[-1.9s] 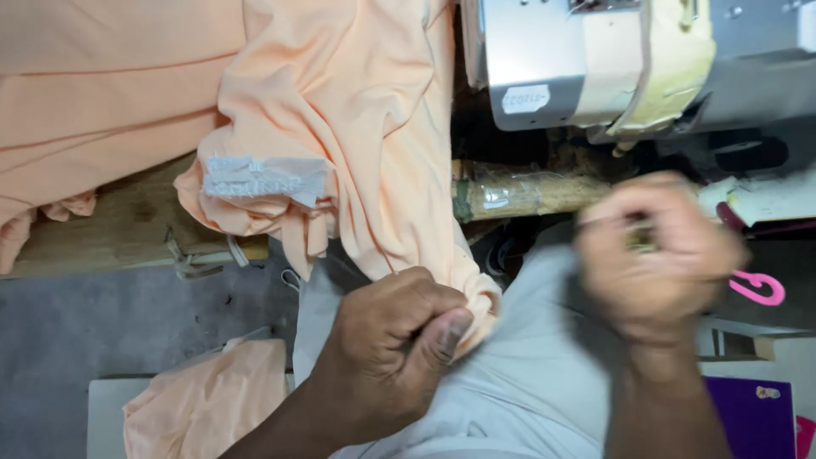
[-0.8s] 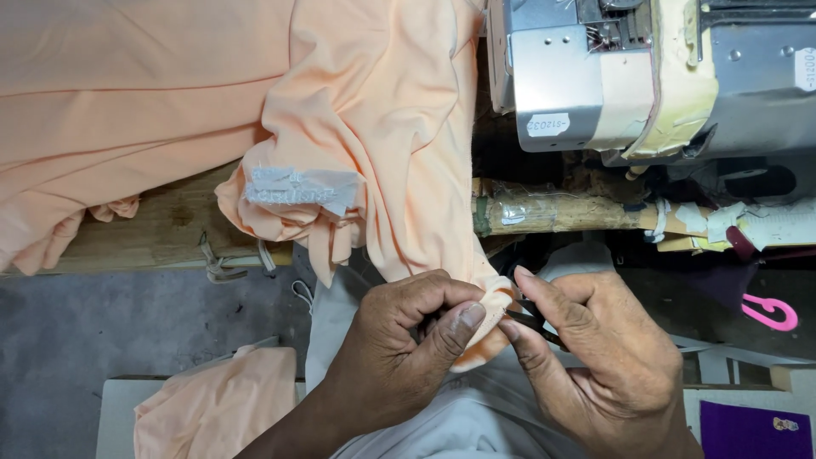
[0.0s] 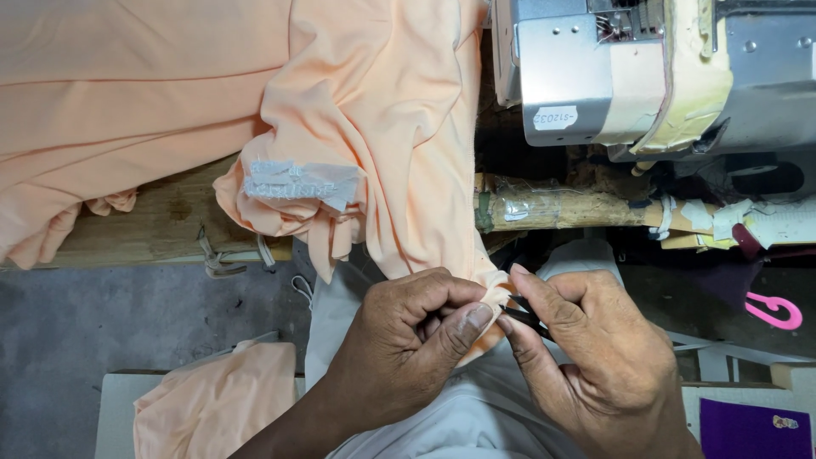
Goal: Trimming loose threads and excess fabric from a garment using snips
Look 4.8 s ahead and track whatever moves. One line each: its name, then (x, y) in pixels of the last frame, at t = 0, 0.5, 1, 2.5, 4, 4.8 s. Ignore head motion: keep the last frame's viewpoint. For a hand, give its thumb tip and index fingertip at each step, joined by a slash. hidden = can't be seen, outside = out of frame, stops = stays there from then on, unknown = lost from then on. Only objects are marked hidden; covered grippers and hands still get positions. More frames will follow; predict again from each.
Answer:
thread snips: (530, 320) (515, 319) hidden (530, 316) (668, 294) (583, 339)
left hand: (483, 311)/(493, 306) (481, 304)/(488, 319) (509, 285)/(503, 301) (486, 302)/(495, 305) (481, 303)/(475, 323) (487, 302)/(499, 309)
right hand: (515, 323)/(524, 268) (493, 325)/(508, 274) (568, 246)/(565, 214) (507, 315)/(516, 271) (617, 258)/(630, 266) (507, 329)/(529, 291)

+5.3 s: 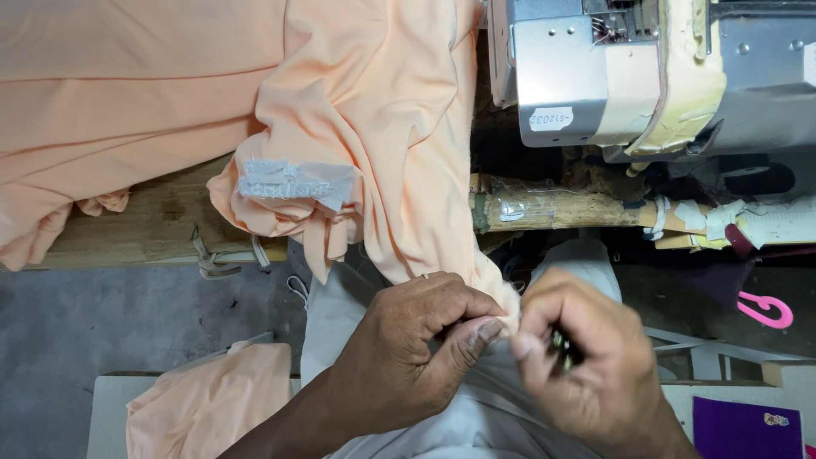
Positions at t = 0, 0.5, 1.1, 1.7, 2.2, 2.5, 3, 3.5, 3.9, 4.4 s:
thread snips: (562, 349) (594, 302) (527, 326) (524, 327) (522, 327) (517, 331) (532, 325) (546, 320) (559, 306) (545, 317)
left hand: (497, 327)/(500, 330) (467, 288)/(471, 310) (469, 289)/(477, 305) (469, 290)/(480, 304) (470, 291)/(479, 305) (476, 296)/(482, 309) (465, 310)/(463, 325) (463, 311)/(461, 327) (454, 344)/(462, 343) (460, 318)/(480, 319)
right hand: (516, 336)/(525, 348) (530, 307)/(549, 254) (499, 315)/(516, 280) (496, 319)/(514, 281) (491, 315)/(509, 281) (486, 324)/(504, 292) (455, 367)/(468, 345) (481, 325)/(476, 286) (492, 306)/(496, 327) (534, 340)/(520, 248)

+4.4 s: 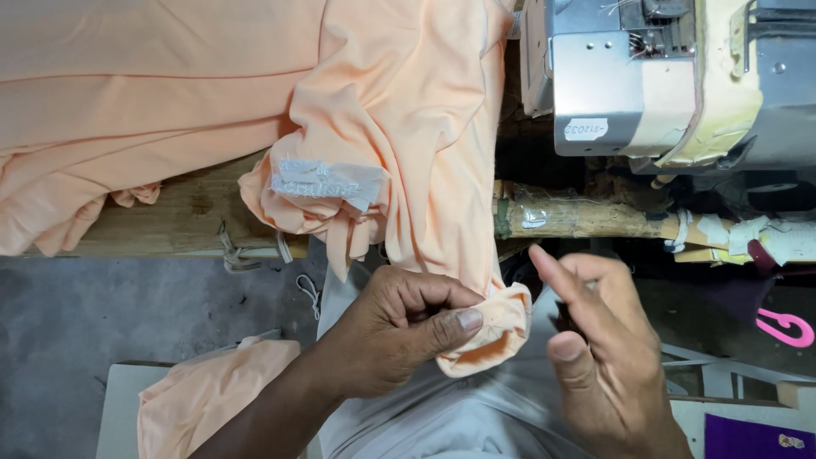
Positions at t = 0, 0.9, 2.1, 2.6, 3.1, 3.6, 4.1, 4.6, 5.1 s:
thread snips: (567, 324) (540, 343) (576, 348) (517, 448) (583, 364) (526, 353) (545, 344) (558, 354) (532, 359)
left hand: (482, 321)/(500, 323) (493, 324)/(504, 337) (492, 346)/(487, 359) (452, 326)/(461, 304) (485, 359)/(490, 290) (480, 368)/(497, 291) (486, 370)/(504, 292) (488, 366)/(499, 274) (487, 372)/(501, 278)
right hand: (557, 346)/(542, 256) (508, 334)/(521, 301) (506, 353)/(512, 294) (481, 399)/(477, 381) (556, 388)/(533, 312) (508, 359)/(518, 335) (505, 349)/(522, 326) (519, 359)/(541, 337) (505, 362)/(526, 342)

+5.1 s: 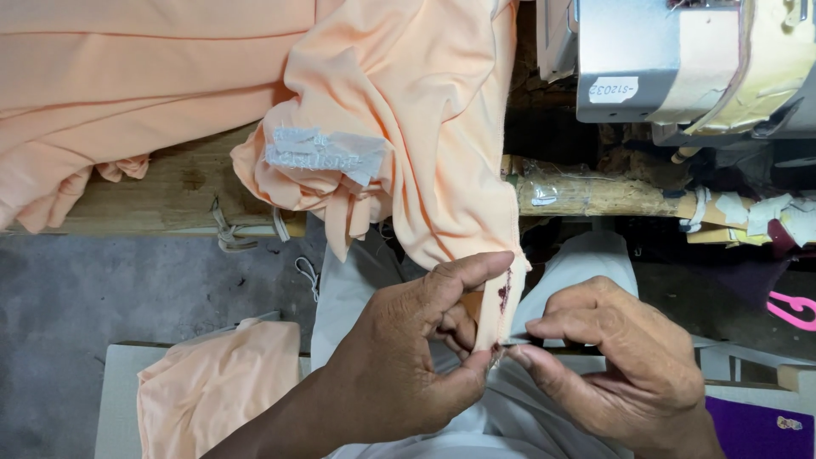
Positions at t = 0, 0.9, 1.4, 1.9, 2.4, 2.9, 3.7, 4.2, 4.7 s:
thread snips: (538, 340) (535, 330) (549, 345) (532, 338) (568, 303) (607, 334) (589, 338) (612, 334) (552, 345)
left hand: (491, 353)/(507, 256) (489, 353)/(513, 258) (487, 355)/(518, 264) (481, 336)/(499, 252) (494, 328)/(539, 246) (507, 336)/(503, 230) (497, 355)/(498, 252) (496, 355)/(501, 251) (511, 344)/(504, 252)
right hand: (510, 343)/(533, 323) (506, 339)/(527, 316) (507, 356)/(527, 332) (494, 341)/(512, 304) (558, 293)/(600, 264) (523, 345)/(542, 296) (530, 324)/(527, 294) (572, 313)/(569, 317) (530, 347)/(543, 302)

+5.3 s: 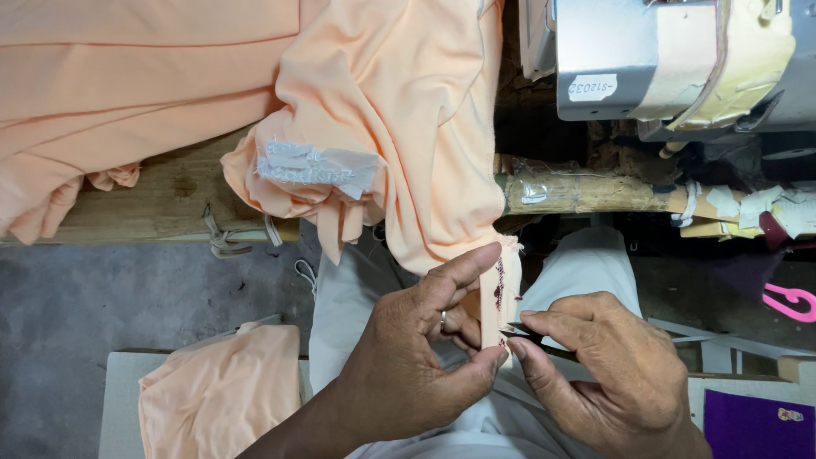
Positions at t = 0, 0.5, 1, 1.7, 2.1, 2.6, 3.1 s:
thread snips: (538, 340) (537, 341) (629, 423) (525, 345) (523, 341) (534, 350) (520, 334)
left hand: (501, 349)/(496, 246) (504, 357)/(501, 249) (487, 346)/(494, 255) (490, 361)/(489, 253) (492, 363)/(492, 254) (492, 366)/(498, 263) (494, 357)/(495, 250)
right hand: (516, 342)/(526, 318) (512, 343)/(523, 315) (620, 440)/(618, 380) (510, 349)/(519, 331) (507, 344)/(514, 325) (502, 358)/(515, 332) (504, 343)/(509, 314)

